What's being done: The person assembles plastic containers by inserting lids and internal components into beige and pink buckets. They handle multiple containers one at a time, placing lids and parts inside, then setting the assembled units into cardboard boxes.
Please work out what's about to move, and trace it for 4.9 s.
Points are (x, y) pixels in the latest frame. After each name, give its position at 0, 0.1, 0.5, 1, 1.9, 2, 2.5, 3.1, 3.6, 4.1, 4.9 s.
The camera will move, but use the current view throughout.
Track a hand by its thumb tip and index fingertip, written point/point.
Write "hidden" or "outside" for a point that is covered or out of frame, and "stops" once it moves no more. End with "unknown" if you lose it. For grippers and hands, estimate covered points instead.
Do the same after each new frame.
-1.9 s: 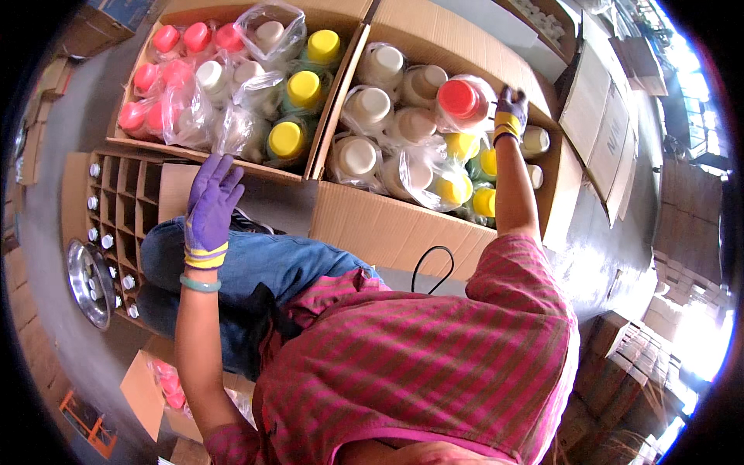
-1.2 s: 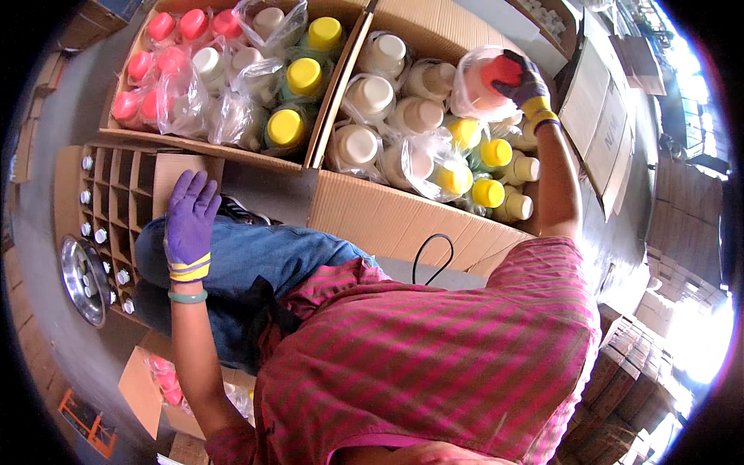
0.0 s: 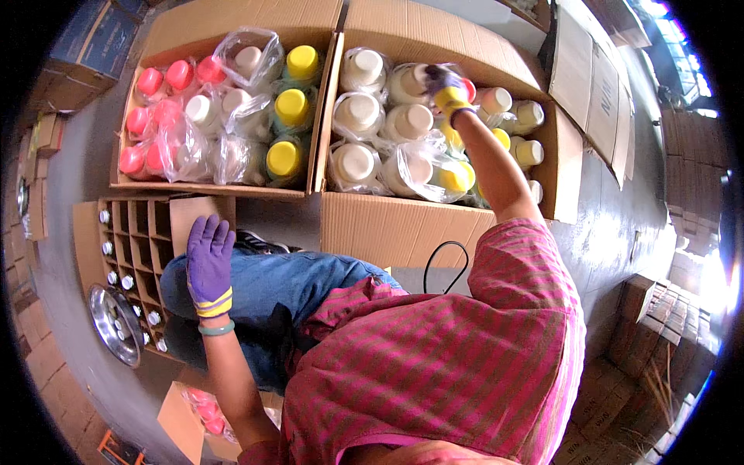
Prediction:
beige plastic flask body: (410, 83) (410, 83) (413, 82) (149, 323) (206, 375) (210, 361) (209, 361) (231, 338) (233, 339) (236, 332) (238, 325)
clear plastic bag: (398, 86) (398, 86) (361, 86) (185, 229) (189, 415) (187, 405) (166, 358) (140, 375) (188, 353) stops
round beige lid with black center: hidden hidden hidden hidden hidden hidden hidden (180, 322) (184, 340) (173, 333) (164, 257)
left hand: (197, 242)/(206, 213) (202, 237)/(211, 209) (198, 297)/(205, 266) (222, 354)/(123, 296) (254, 356)/(200, 355) (248, 354)/(199, 352) (194, 353)/(172, 350) (135, 353)/(124, 339) (165, 374)/(166, 351) (167, 393)/(154, 366) (152, 296)/(148, 301)
right hand: (428, 84)/(430, 77) (408, 84)/(409, 83) (398, 84)/(400, 87) (277, 249)/(256, 212) (248, 173)/(247, 165) (258, 182)/(255, 173) (283, 353)/(244, 348) (169, 316)/(156, 312) (209, 349)/(189, 344) (148, 300)/(147, 290) (139, 252)/(151, 238)

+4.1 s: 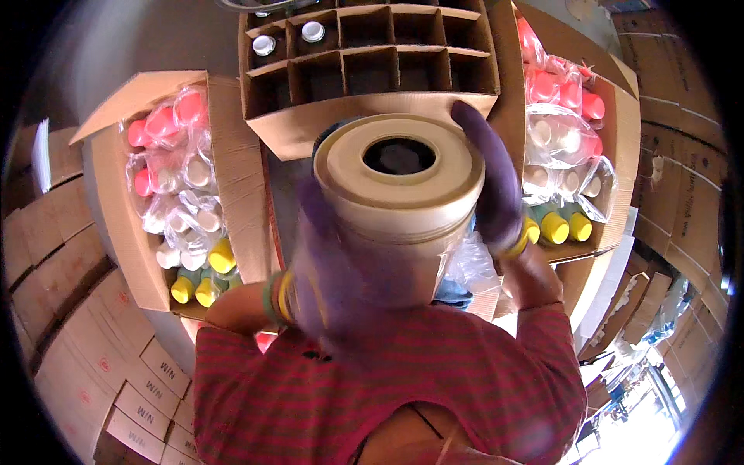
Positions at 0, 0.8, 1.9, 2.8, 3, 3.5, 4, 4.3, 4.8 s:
beige plastic flask body: (395, 238) (398, 233) (398, 233) (388, 260) (390, 256) (400, 255) (401, 259) (402, 262) (408, 258)
round beige lid with black center: (399, 159) (394, 40) (402, 45) (405, 59) stops
silver glass flask liner: hidden hidden (301, 23) (392, 182) (393, 201) (389, 216) (389, 222) (388, 225) (413, 226)
left hand: (359, 250)/(376, 165) (330, 18)/(308, 5) (310, 28)/outside (321, 230)/(310, 128) (342, 243)/(340, 149) (373, 289)/(335, 136) (374, 297)/(345, 144) (385, 282)/(363, 166) (390, 291)/(412, 224)
right hand: (485, 148)/(468, 112) (416, 12)/(418, 21) (408, 51)/(415, 41) (445, 240)/(428, 113) (446, 230)/(418, 142) (423, 248)/(420, 188) (418, 268)/(418, 196) (423, 256)/(420, 207) (430, 54)/(434, 62)

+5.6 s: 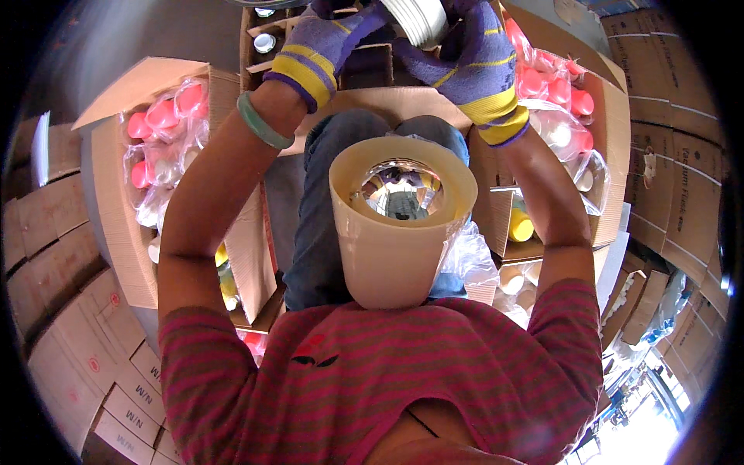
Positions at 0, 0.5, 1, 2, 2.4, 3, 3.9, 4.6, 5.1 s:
beige plastic flask body: (399, 232) (399, 232) (399, 232) (395, 237) (409, 239) (385, 235) (388, 242) (395, 250) (393, 246)
round beige lid with black center: (416, 17) (374, 23) (419, 51) (411, 160) (427, 166) (394, 158) (390, 164) (413, 167) (407, 166)
left hand: (366, 29)/outside (346, 13)/outside (358, 81)/(386, 62) (348, 153)/(392, 153) (405, 215)/(433, 187) (320, 132)/(351, 100) (329, 130)/(382, 133) (347, 211)/(379, 169) (375, 166)/(409, 134)
right hand: (391, 54)/(439, 9) (399, 21)/outside (451, 3)/(425, 4) (475, 222)/(438, 163) (479, 162)/(423, 145) (465, 226)/(437, 175) (470, 216)/(425, 151) (513, 189)/(458, 163) (470, 172)/(460, 139)

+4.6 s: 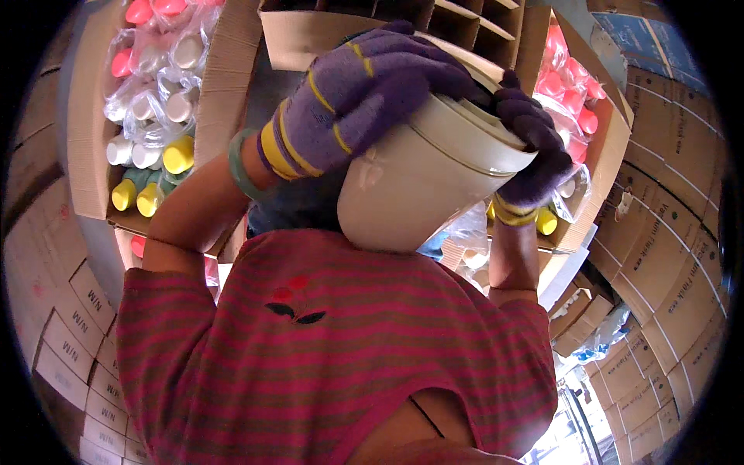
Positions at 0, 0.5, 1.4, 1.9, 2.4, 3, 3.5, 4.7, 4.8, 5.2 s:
beige plastic flask body: (421, 174) (427, 166) (426, 168) (416, 169) (440, 171) (436, 178) (422, 177) (422, 162) (418, 161) (441, 165)
round beige lid with black center: (477, 95) (479, 89) (465, 101) (442, 95) (481, 103) (482, 101) (462, 95) (452, 85) (442, 84) (479, 98)
two-pronged metal wrench: hidden hidden hidden hidden hidden hidden hidden (496, 159) (496, 156) (577, 123)
left hand: (425, 97)/(463, 76) (462, 71)/(496, 61) (447, 66)/(483, 70) (436, 45)/(455, 74) (454, 63)/(454, 86) (443, 58)/(467, 77) (430, 53)/(447, 80) (391, 54)/(418, 52) (389, 53)/(414, 49) (407, 87)/(443, 56)
right hand: (558, 153)/(511, 112) (530, 121)/(523, 92) (525, 136)/(501, 95) (510, 147)/(493, 97) (548, 148)/(497, 90) (502, 155)/(494, 89) (483, 146)/(490, 91) (491, 166)/(507, 158) (492, 165)/(505, 157) (566, 143)/(557, 127)

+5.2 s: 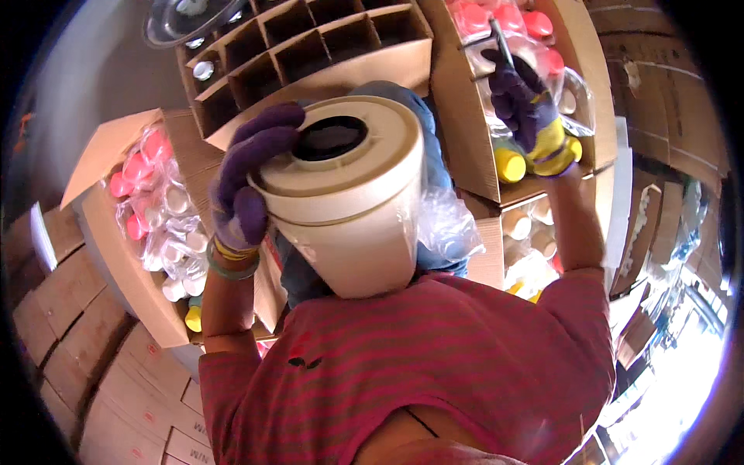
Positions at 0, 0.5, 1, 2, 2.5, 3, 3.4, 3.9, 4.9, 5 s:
beige plastic flask body: (349, 215) (347, 217) (354, 220) (355, 217) (364, 218) (360, 222) (361, 218) (364, 216) (355, 216) (352, 217)
round beige lid with black center: (332, 139) (339, 143) (353, 143) (350, 143) (360, 145) (355, 142) (353, 144) (352, 149) (345, 138) (338, 142)
two-pronged metal wrench: (498, 43) (333, 81) (333, 95) (311, 51) (359, 96) (374, 113) (363, 79) (312, 104) hidden hidden
left hand: (250, 205)/(285, 130) (272, 198)/(269, 104) (298, 200)/(278, 101) (291, 211)/(270, 108) (323, 216)/(317, 166) (308, 201)/(312, 168) (304, 203)/(309, 169) (301, 200)/(308, 167) (266, 125)/(279, 102) (262, 144)/(293, 106)
right hand: (502, 73)/(485, 62) (296, 59)/(350, 103) (302, 79)/(355, 126) (324, 83)/(348, 85) (322, 86)/(385, 119) (335, 108)/(329, 97) (336, 68)/(385, 92) (360, 109)/(356, 97) (448, 143)/(423, 79) (432, 191)/(401, 119)

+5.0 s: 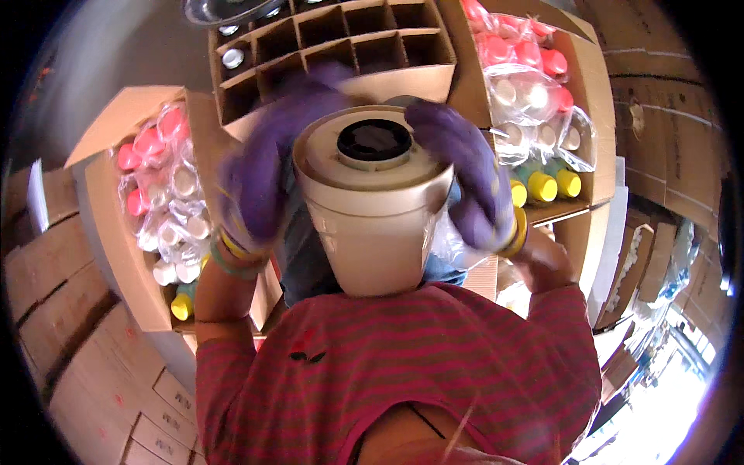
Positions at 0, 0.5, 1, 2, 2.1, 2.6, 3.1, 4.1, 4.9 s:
beige plastic flask body: (374, 215) (382, 218) (362, 220) (377, 219) (381, 220) (382, 238) (389, 252) (383, 240) (396, 235)
round beige lid with black center: (374, 142) (383, 143) (367, 155) (367, 155) (378, 156) (379, 203) (388, 214) (394, 180) (410, 181)
two-pronged metal wrench: hidden hidden hidden (501, 93) (473, 75) (377, 147) (374, 161) (400, 156) (433, 149)
left hand: (308, 129)/(338, 101) (286, 118)/(334, 85) (335, 133)/(379, 79) (299, 170)/(316, 182) (318, 177)/(326, 189) (322, 260)/(318, 249) (346, 310)/(338, 268) (329, 240)/(343, 212) (366, 242)/(369, 215)
right hand: (454, 197)/(434, 130) (445, 133)/(419, 99) (410, 164)/(377, 137) (502, 98)/(498, 88) (497, 93)/(479, 72) (411, 143)/(376, 145) (419, 196)/(389, 170) (448, 150)/(394, 140) (393, 140)/(428, 145)

